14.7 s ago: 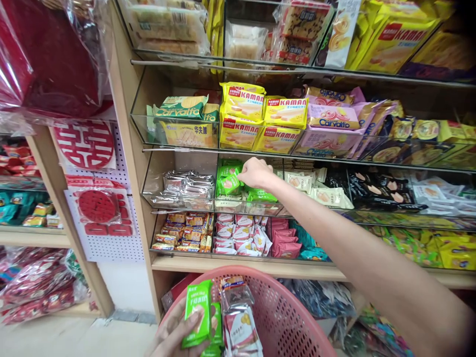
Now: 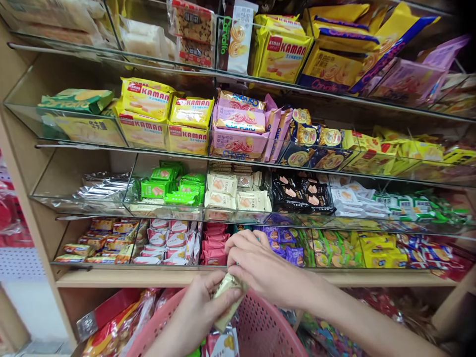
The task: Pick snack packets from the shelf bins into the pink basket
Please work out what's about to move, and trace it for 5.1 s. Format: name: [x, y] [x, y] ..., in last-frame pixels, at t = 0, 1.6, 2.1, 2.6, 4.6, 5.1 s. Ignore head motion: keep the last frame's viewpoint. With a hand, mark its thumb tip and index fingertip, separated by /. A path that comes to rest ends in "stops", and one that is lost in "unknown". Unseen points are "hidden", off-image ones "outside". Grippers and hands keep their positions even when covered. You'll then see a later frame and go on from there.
cream cake packet: [228, 299] hidden hidden [202, 337] hidden hidden
cream cake packet: [222, 183] [221, 185] [222, 183] [222, 213] hidden hidden
right hand: [232, 269]/[234, 275] [232, 183]/[234, 191] [234, 176]/[236, 185] [236, 198]/[236, 202] [235, 183]/[234, 188] [239, 173]/[236, 179]

